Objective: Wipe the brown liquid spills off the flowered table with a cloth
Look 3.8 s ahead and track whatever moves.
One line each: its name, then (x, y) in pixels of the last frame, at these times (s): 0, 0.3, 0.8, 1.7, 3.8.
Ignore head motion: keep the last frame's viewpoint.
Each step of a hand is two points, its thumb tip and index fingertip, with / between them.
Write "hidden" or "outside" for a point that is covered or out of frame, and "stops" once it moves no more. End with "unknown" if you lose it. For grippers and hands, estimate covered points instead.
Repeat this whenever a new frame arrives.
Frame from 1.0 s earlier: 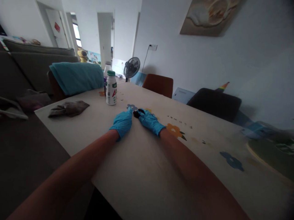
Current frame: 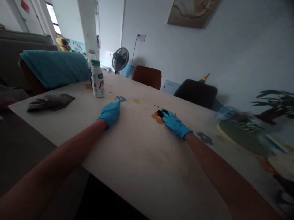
black wiping cloth: (162, 114) (157, 131) (178, 164) (154, 155) (183, 157)
right hand: (162, 117)/(159, 111) (159, 136)/(153, 127) (186, 170)/(174, 163) (158, 160)/(146, 153) (184, 167)/(174, 153)

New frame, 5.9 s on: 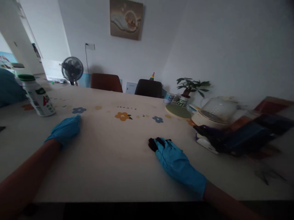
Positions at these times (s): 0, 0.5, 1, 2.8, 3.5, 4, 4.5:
black wiping cloth: (155, 144) (153, 133) (159, 136) (146, 118) (153, 106) (163, 116) (167, 141)
right hand: (157, 151)/(153, 141) (157, 136)/(152, 129) (173, 134)/(164, 128) (187, 124)/(178, 124) (189, 134)/(185, 123) (190, 128)/(182, 123) (187, 125)/(181, 124)

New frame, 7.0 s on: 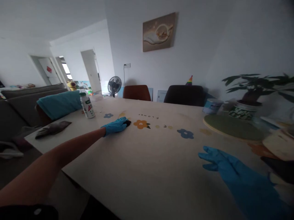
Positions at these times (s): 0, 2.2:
black wiping cloth: (127, 123) (176, 132)
left hand: (127, 124)/(129, 124) (177, 133)/(179, 131)

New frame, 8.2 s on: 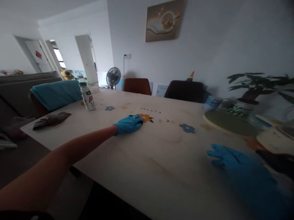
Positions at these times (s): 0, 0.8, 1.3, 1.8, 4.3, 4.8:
black wiping cloth: (140, 120) (155, 125) (196, 154) (135, 124) (127, 126) (199, 155)
left hand: (141, 123)/(143, 122) (160, 130)/(160, 130) (201, 163)/(196, 160) (136, 128)/(137, 127) (127, 129)/(131, 127) (202, 166)/(202, 165)
right hand: (217, 154)/(211, 150) (218, 150)/(214, 148) (219, 156)/(213, 149) (224, 157)/(215, 158) (218, 150)/(214, 153) unknown

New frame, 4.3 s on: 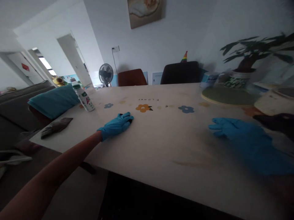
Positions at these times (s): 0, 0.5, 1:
black wiping cloth: (129, 119) (201, 131) (164, 116)
left hand: (129, 122)/(133, 119) (204, 140)/(205, 140) (166, 119)/(169, 118)

